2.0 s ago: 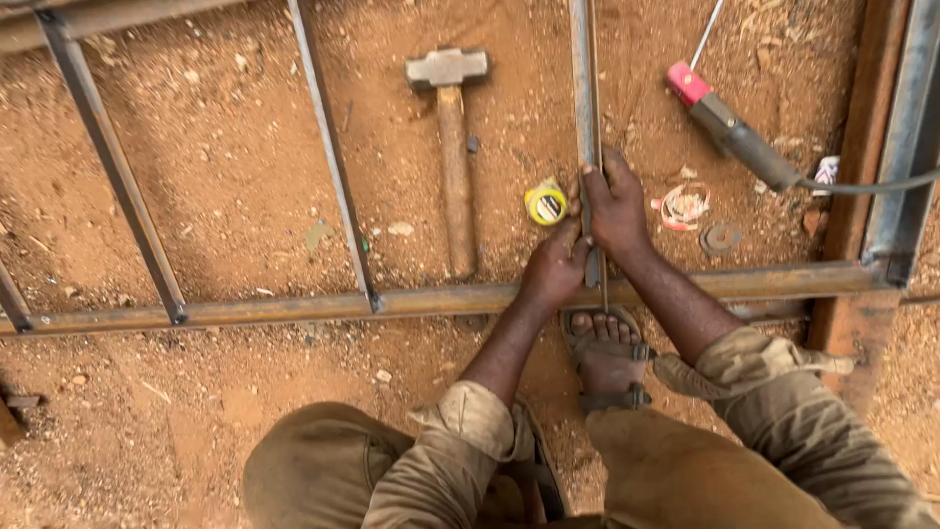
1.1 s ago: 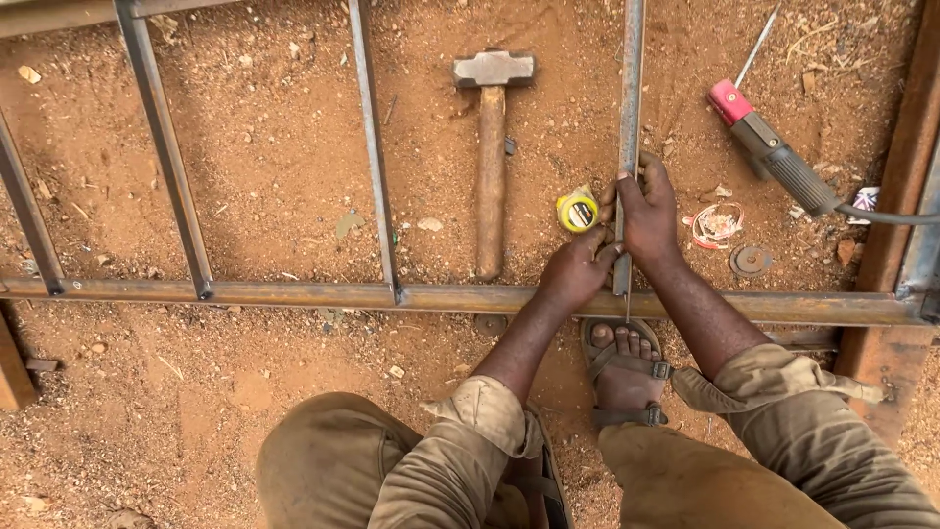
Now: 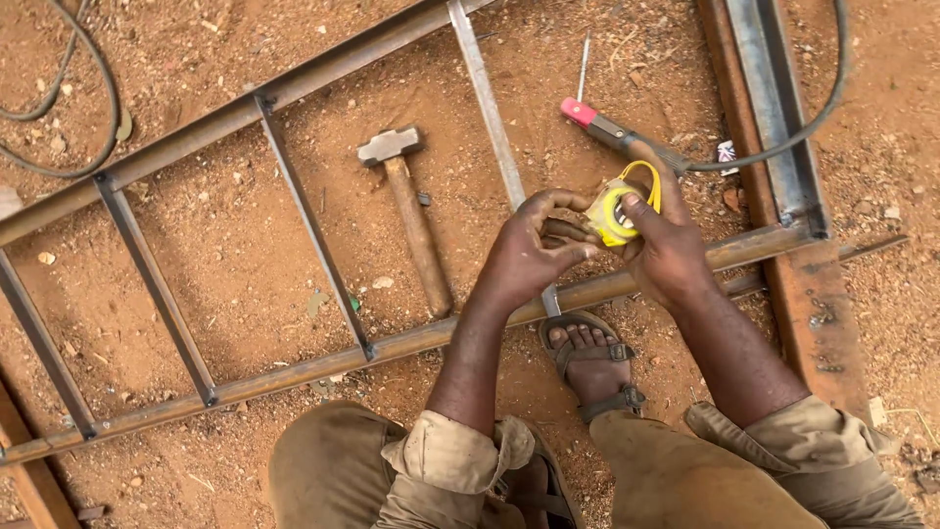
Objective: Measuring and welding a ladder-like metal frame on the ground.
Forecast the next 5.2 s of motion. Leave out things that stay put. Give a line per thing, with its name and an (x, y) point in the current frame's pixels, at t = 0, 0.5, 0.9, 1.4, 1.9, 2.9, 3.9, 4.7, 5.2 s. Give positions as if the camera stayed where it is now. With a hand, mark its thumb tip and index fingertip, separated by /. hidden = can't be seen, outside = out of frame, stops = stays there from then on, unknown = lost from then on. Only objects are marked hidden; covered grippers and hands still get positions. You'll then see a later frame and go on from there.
loose angle-iron rung: (502, 154) (502, 154) (502, 154) (501, 130) (502, 126) (473, 126) (468, 141) (457, 136) (462, 153)
yellow tape measure: (618, 215) (695, 279) (680, 398) (668, 376) (631, 354) (621, 365) (618, 365) (613, 351) (622, 355)
left hand: (596, 251)/(584, 207) (687, 253)/(675, 237) (464, 103)/(449, 93) (509, 129)/(519, 124) (507, 138)/(520, 124) (438, 116)/(471, 94) (442, 128)/(465, 110) (449, 146)/(455, 144) (471, 153)/(453, 145)
right hand: (623, 200)/(627, 154) (666, 290)/(688, 253) (674, 379)/(670, 384) (665, 349)/(662, 357) (619, 317)/(618, 329) (604, 327)/(600, 334) (598, 328)/(603, 345) (599, 319)/(594, 332) (607, 320)/(603, 329)

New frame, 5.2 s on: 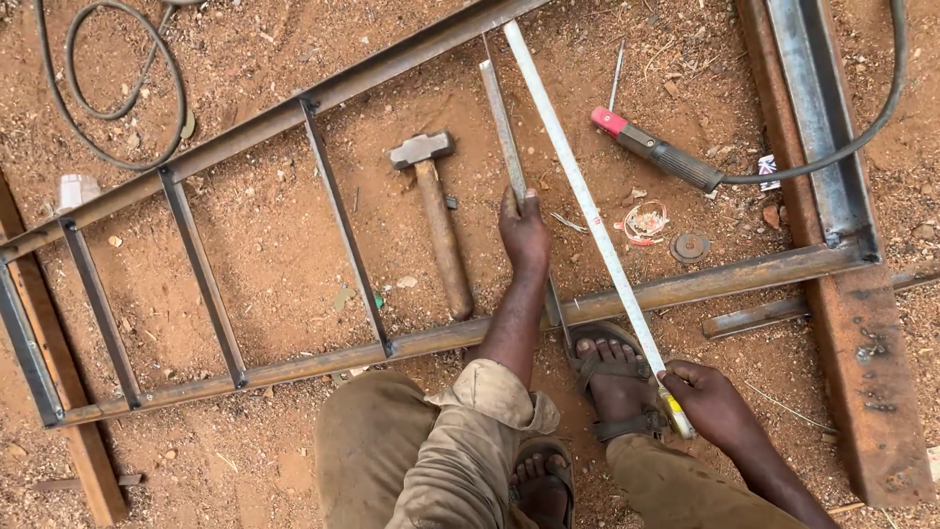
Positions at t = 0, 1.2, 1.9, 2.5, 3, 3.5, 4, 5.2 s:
loose angle-iron rung: (521, 194) (534, 192) (533, 193) (529, 190) (523, 189) (526, 187) (523, 175) (522, 180)
yellow tape measure: (677, 413) (622, 389) (619, 391) (620, 390) (618, 391) (663, 411) (723, 413) hidden
left hand: (530, 194)/(514, 185) (541, 184)/(524, 176) (538, 188)/(523, 178) (537, 187)/(519, 178) (533, 187)/(523, 175) (534, 186)/(520, 173) stops
right hand: (662, 374)/(657, 383) (606, 354)/(597, 361) (604, 357)/(596, 364) (606, 354)/(595, 365) (603, 353)/(592, 361) (639, 366)/(626, 360) (700, 393)/(718, 349) (547, 293)/(561, 292)

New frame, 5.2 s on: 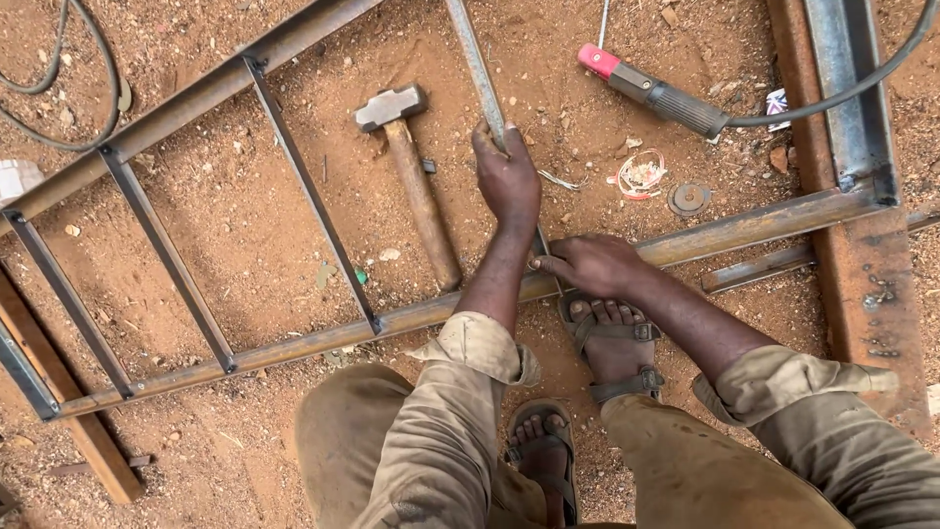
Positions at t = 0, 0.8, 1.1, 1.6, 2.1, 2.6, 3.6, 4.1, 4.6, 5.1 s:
loose angle-iron rung: (501, 135) (510, 136) (512, 136) (515, 128) (508, 130) (504, 123) (522, 149) (555, 135) (542, 128) (541, 136)
wooden-handled hammer: (416, 181) (416, 181) (416, 181) (416, 181) (416, 181) (416, 181) (525, 177) (598, 95) (579, 50) (580, 66)
left hand: (512, 129)/(492, 120) (527, 140)/(496, 126) (527, 142)/(498, 126) (507, 38)/(462, 43) (493, 43)/(472, 52) (475, 41)/(439, 35) (541, 214)/(526, 185) (589, 148)/(569, 148) (574, 157)/(570, 158) (568, 164)/(550, 160)
right hand: (535, 264)/(549, 258) (553, 266)/(571, 268) (551, 265)/(570, 271) (555, 259)/(570, 267) (548, 263)/(560, 260) (545, 250)/(558, 253) (530, 182)/(527, 152) (557, 118)/(567, 48) (534, 63)/(544, 3) (535, 68)/(553, 10)

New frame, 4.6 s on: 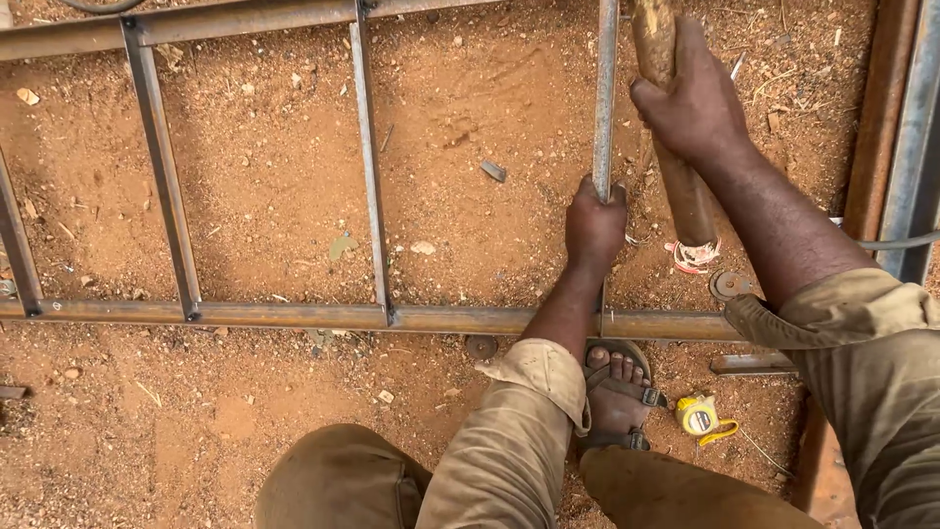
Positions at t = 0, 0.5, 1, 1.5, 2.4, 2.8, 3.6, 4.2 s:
wooden-handled hammer: (668, 96) (658, 110) (656, 115) (664, 128) (655, 370) (652, 384) (674, 369) (675, 363)
left hand: (622, 191)/(612, 191) (612, 196)/(589, 186) (610, 187)/(584, 178) (611, 191)/(580, 179) (611, 171)/(589, 155) (613, 169)/(585, 152) (605, 157)/(608, 172) (597, 160)/(604, 174)
right hand: (640, 92)/(666, 41) (632, 96)/(662, 50) (628, 101)/(661, 50) (638, 123)/(665, 80) (653, 404)/(660, 344) (643, 409)/(651, 354) (661, 372)/(668, 337) (659, 356)/(656, 330)

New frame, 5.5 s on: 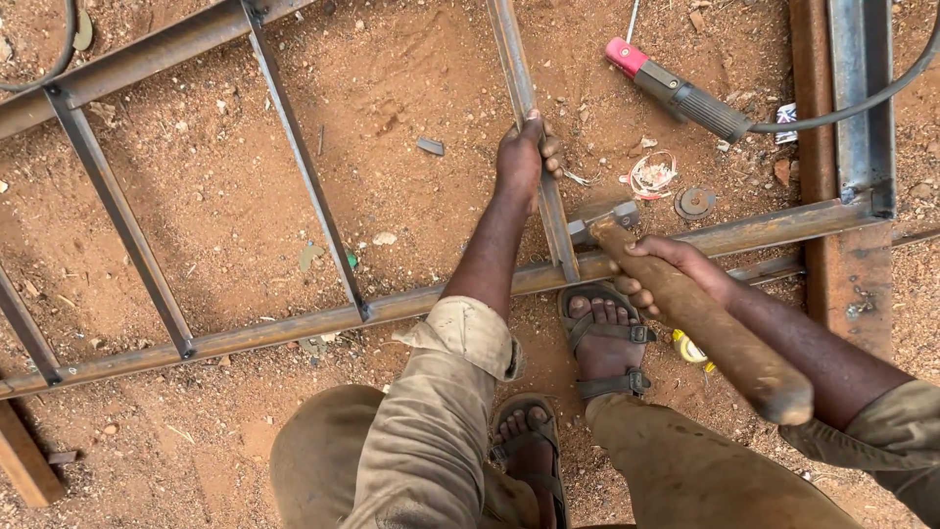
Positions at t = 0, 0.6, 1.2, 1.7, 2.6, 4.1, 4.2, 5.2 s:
loose angle-iron rung: (529, 118) (524, 119) (510, 115) (509, 118) (504, 121) (501, 116) (503, 118) (496, 110)
wooden-handled hammer: (668, 289) (671, 292) (671, 275) (667, 271) (673, 288) (655, 293) (646, 289) (658, 313)
left hand: (534, 111)/(551, 128) (524, 108)/(542, 124) (512, 105)/(530, 124) (507, 106)/(528, 128) (501, 104)/(521, 129) (498, 107)/(519, 133) stops
right hand: (638, 248)/(616, 269) (643, 246)/(621, 268) (654, 226)/(636, 241) (651, 222)/(631, 238) (653, 233)/(628, 247) (621, 248)/(600, 274) (624, 244)/(602, 263) (618, 272)/(598, 294)

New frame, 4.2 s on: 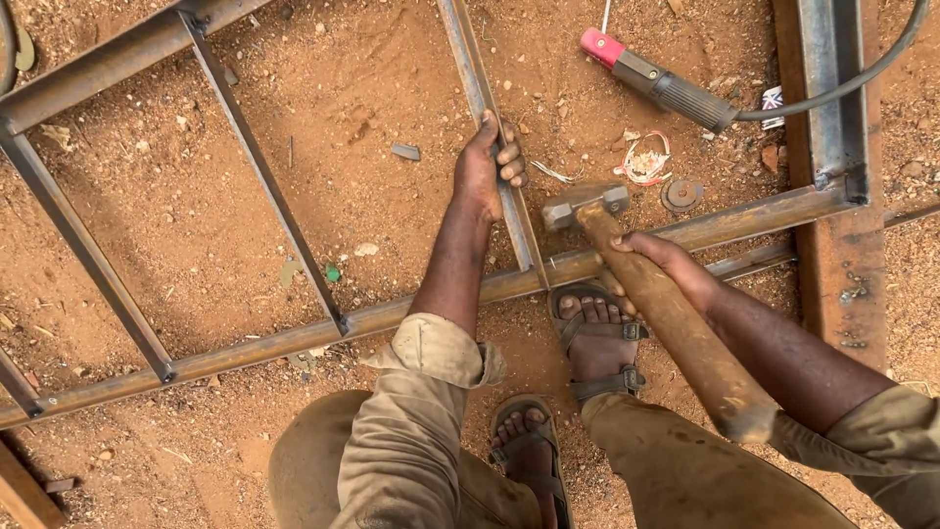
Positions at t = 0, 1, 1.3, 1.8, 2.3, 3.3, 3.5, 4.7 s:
loose angle-iron rung: (488, 121) (480, 113) (482, 107) (494, 114) (472, 127) (545, 108) (606, 119) (497, 92)
wooden-handled hammer: (646, 287) (658, 309) (639, 314) (643, 330) (663, 283) stops
red-tipped welding electrode holder: (656, 82) (656, 82) (656, 82) (656, 82) (656, 82) (780, 129) outside (873, 198)
left hand: (482, 110)/(505, 135) (482, 113)/(502, 140) (485, 113)/(509, 140) (493, 99)/(516, 124) (482, 135)/(497, 147) (537, 136)/(524, 130) (599, 139)/(588, 138) (495, 94)/(523, 117)
right hand: (621, 242)/(600, 262) (616, 272)/(597, 294) (604, 266)/(589, 286) (607, 281)/(585, 297) (649, 273)/(662, 224) (793, 171)/(820, 124) outside (890, 242)/(878, 221)

